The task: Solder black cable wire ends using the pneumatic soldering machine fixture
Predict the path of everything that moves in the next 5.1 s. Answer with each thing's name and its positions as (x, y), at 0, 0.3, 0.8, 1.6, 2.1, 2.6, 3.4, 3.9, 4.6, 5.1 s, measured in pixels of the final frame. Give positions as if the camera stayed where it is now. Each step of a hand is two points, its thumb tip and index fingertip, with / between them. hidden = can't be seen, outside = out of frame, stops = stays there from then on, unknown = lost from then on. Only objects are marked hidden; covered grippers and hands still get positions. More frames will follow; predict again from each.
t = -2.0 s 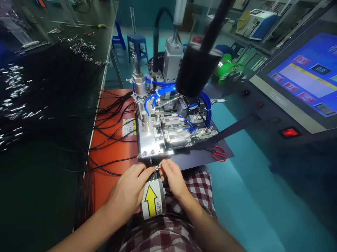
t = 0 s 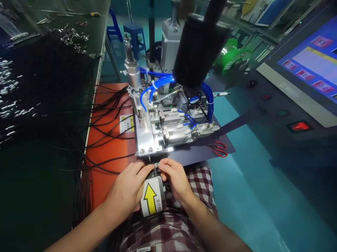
black cable with stripped wire ends: (107, 171) (106, 172) (105, 172) (90, 186) (99, 170) stops
black cable with stripped wire ends: hidden hidden hidden hidden hidden hidden (124, 200) (94, 208) (100, 201) (99, 202)
left hand: (146, 175)/(155, 167) (146, 175)/(154, 168) (145, 176)/(154, 167) (124, 187)/(134, 174) (116, 195)/(126, 174) (97, 189)/(117, 183) (114, 208)/(124, 204) (155, 194)/(160, 188) (160, 191)/(164, 194) (159, 191)/(162, 196)
right hand: (160, 165)/(161, 168) (159, 163)/(160, 167) (160, 160)/(160, 166) (157, 162)/(159, 168) (170, 157)/(164, 163) (175, 168)/(174, 175) (158, 198)/(157, 188) (165, 195)/(167, 180) (174, 176)/(172, 184) (170, 177)/(167, 186)

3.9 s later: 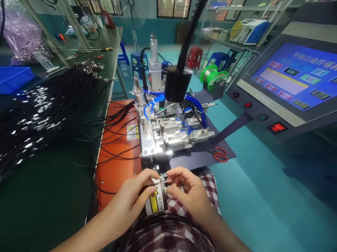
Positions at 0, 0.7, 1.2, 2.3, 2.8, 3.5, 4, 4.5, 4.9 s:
left hand: (157, 186)/(161, 182) (161, 185)/(165, 190) (160, 185)/(163, 190) (160, 181)/(159, 187) (160, 179)/(159, 183) (159, 179)/(160, 181) (159, 179)/(158, 183) stops
right hand: (165, 189)/(166, 176) (172, 173)/(171, 180) (169, 173)/(167, 181) (163, 187)/(164, 193) (165, 178)/(163, 181) (161, 180)/(163, 184) stops

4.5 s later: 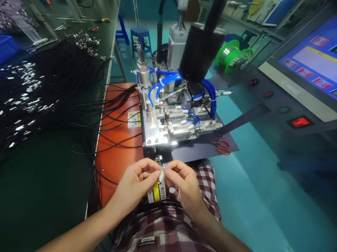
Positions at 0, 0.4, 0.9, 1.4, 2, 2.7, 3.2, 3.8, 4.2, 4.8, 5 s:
black cable with stripped wire ends: (110, 181) (110, 181) (109, 181) (109, 181) (109, 181) (107, 178) (106, 177) stops
right hand: (165, 170)/(167, 175) (164, 170)/(165, 173) (167, 169)/(166, 174) (168, 174)/(167, 178) (168, 168)/(167, 172) (168, 168)/(167, 175) (163, 178)/(165, 176) (167, 177)/(166, 179) (166, 178)/(164, 182) (163, 172)/(161, 179) (161, 169)/(161, 175)

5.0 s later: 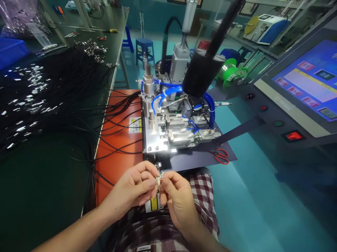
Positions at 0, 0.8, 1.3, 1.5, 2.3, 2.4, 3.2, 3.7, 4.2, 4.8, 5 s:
black cable with stripped wire ends: (106, 181) (106, 182) (106, 184) (105, 184) (107, 186) (108, 186) (113, 180) (114, 179) (113, 181) (109, 182) (108, 183)
left hand: (158, 178)/(157, 179) (158, 176)/(158, 176) (159, 177)/(158, 182) (158, 177)/(155, 183) (162, 181)/(161, 184) (162, 182)/(162, 185) (164, 193)/(164, 198) (165, 195)/(163, 199) (165, 190)/(161, 193) (162, 180)/(157, 185) (162, 181)/(157, 187)
right hand: (161, 177)/(160, 183) (162, 175)/(160, 183) (157, 183)/(159, 192) (156, 183)/(157, 193) (167, 182)/(165, 185) (168, 182)/(166, 187) (171, 190)/(169, 194) (171, 195)/(170, 199) (170, 185)/(167, 188) (163, 180)/(163, 187) (163, 181)/(164, 186)

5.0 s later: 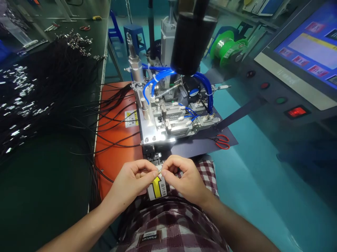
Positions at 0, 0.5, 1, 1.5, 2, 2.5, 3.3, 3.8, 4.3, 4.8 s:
black cable with stripped wire ends: (106, 178) (106, 178) (106, 176) (107, 175) (110, 158) (113, 154) stops
left hand: (161, 170)/(157, 177) (159, 170)/(154, 176) (160, 167)/(157, 173) (161, 174)/(160, 178) (152, 161)/(155, 158) (148, 160)/(158, 155) stops
right hand: (162, 170)/(164, 175) (159, 168)/(160, 172) (160, 167)/(163, 172) (162, 170)/(167, 176) (162, 156)/(166, 162) (162, 152)/(165, 156) (162, 152)/(165, 156) (164, 153)/(166, 158) (162, 152)/(164, 157) (162, 150)/(162, 155)

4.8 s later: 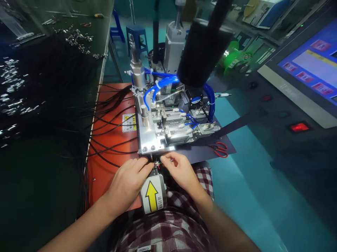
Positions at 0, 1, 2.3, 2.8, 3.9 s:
left hand: (147, 169)/(153, 166) (145, 170)/(153, 167) (144, 172)/(154, 165) (146, 173)/(156, 165) (111, 169)/(126, 156)
right hand: (160, 159)/(161, 164) (161, 166)/(163, 170) (159, 157)/(162, 166) (159, 158)/(161, 165) (174, 163)/(174, 172)

